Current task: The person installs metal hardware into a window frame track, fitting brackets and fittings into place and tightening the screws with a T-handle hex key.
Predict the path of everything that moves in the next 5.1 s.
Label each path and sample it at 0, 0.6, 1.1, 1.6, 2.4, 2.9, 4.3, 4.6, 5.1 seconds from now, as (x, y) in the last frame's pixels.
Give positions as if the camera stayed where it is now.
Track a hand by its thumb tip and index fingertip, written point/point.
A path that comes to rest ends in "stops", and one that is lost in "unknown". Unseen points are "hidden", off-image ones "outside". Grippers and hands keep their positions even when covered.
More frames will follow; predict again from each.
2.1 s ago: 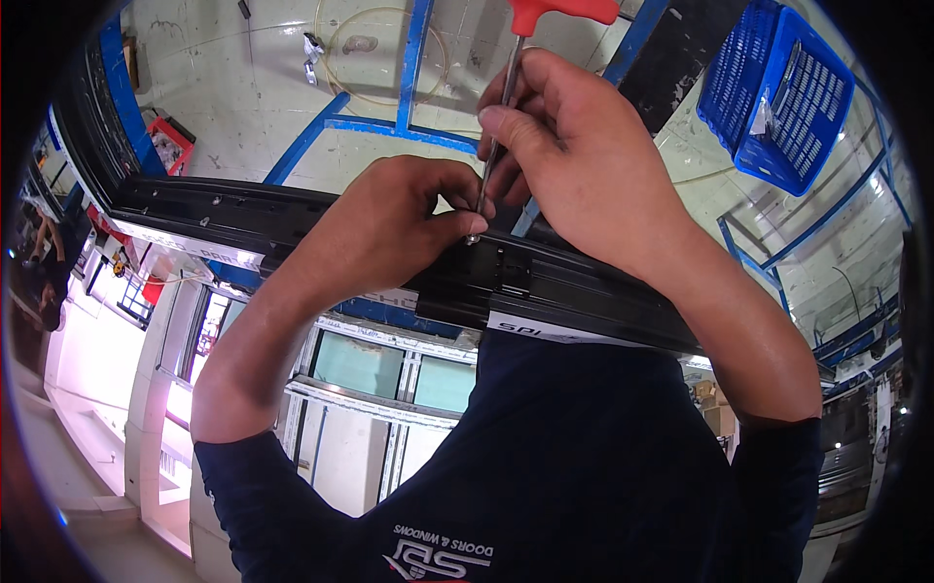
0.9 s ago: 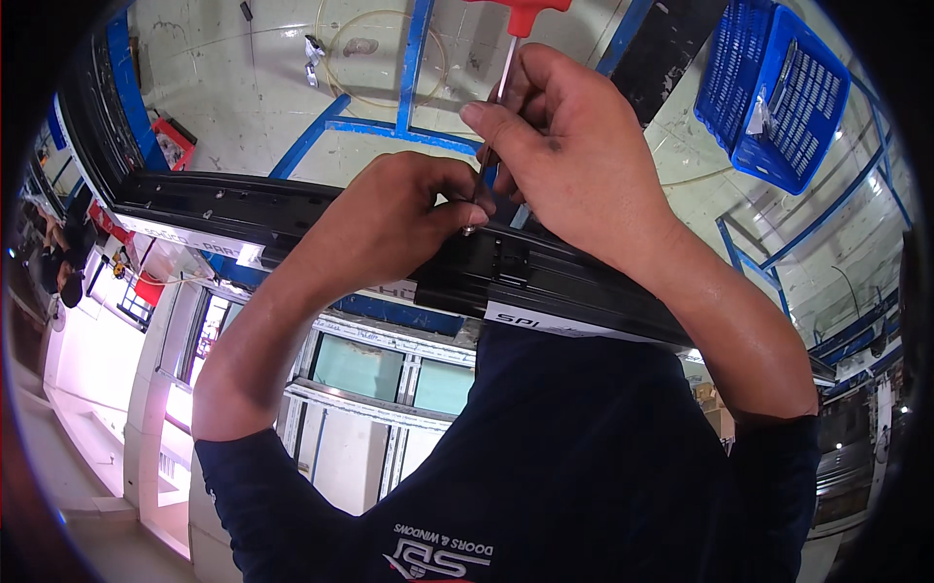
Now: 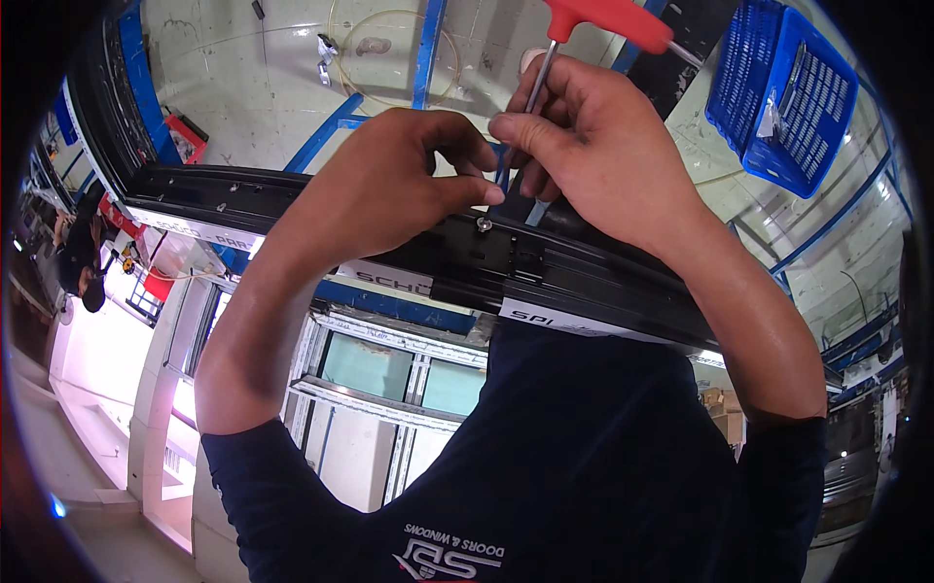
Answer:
red T-handle hex key: (534, 90) (532, 93) (528, 94) (535, 96) (528, 77) outside (331, 48) (332, 53) (337, 52)
silver socket screw: hidden hidden hidden hidden hidden (359, 113) (335, 180) (334, 185) (334, 194)
left hand: (483, 190)/(476, 166) (496, 192)/(486, 186) (496, 196)/(489, 189) (493, 198)/(492, 195) (436, 151)/(456, 130) (364, 124)/(364, 64) (348, 188)/(353, 144) (339, 185)/(349, 151) (343, 170)/(344, 143)
right hand: (503, 131)/(511, 127) (500, 124)/(507, 126) (504, 123)/(510, 124) (507, 127)/(512, 131) (504, 105)/(506, 114) outside (306, 62)/(323, 79) (309, 75)/(329, 90) (306, 76)/(339, 91)

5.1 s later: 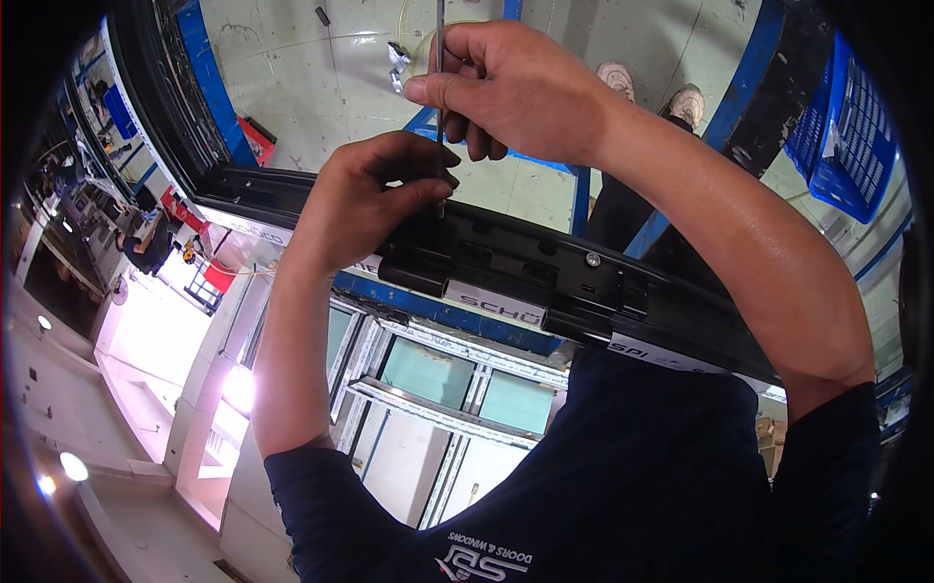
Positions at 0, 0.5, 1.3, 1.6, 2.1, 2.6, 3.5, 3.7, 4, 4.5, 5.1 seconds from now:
red T-handle hex key: (439, 66) (446, 77) (440, 76) (416, 84) (372, 84) (354, 93) (363, 99) (373, 98) (376, 103) (408, 80) (420, 74)
left hand: (444, 188)/(444, 160) (436, 195)/(440, 168) (313, 148)/(313, 129) (296, 156)/(294, 142) (416, 194)/(414, 172) (393, 202)/(390, 187) (403, 198)/(397, 182) (420, 193)/(414, 177) (413, 197)/(409, 183) (424, 188)/(425, 160) (411, 173)/(395, 145)
right hand: (412, 89)/(444, 107) (423, 101)/(438, 116) (428, 115)/(446, 113) (403, 124)/(423, 120) (395, 131)/(420, 132) (376, 137)/(395, 135) (373, 139)/(401, 130) (381, 139)/(410, 128) (382, 137)/(406, 125) (395, 116)/(415, 115) (399, 6)/outside

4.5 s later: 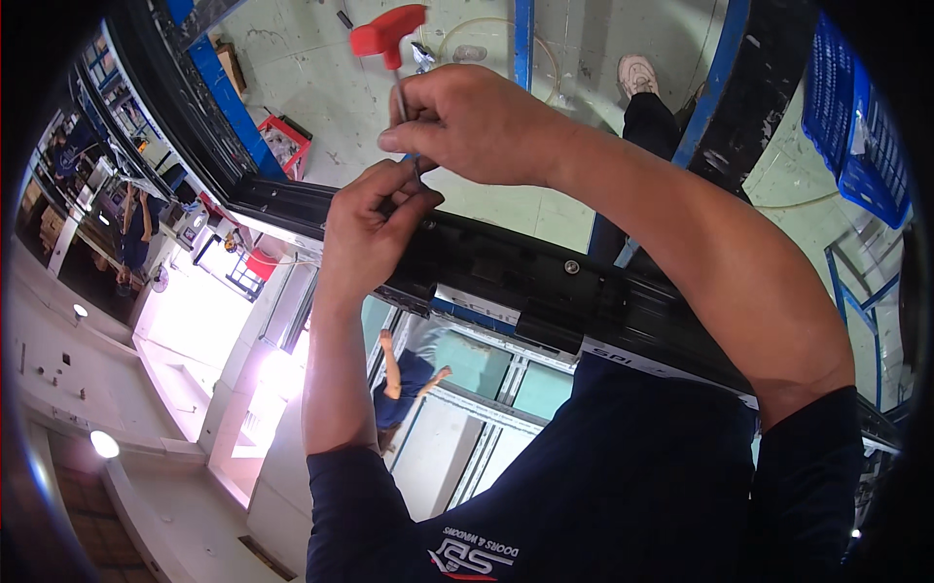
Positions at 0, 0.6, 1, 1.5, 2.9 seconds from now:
red T-handle hex key: (401, 102) (405, 100) (397, 109) (391, 112) (389, 120)
left hand: (426, 200)/(427, 174) (408, 190)/(393, 165) (464, 238)/(393, 225) (454, 245)/(385, 233) (435, 278)/(373, 253)
right hand: (387, 140)/(409, 136) (370, 43)/(384, 11) (367, 47)/(382, 15) (352, 59)/(380, 19) (381, 46)/(395, 24)

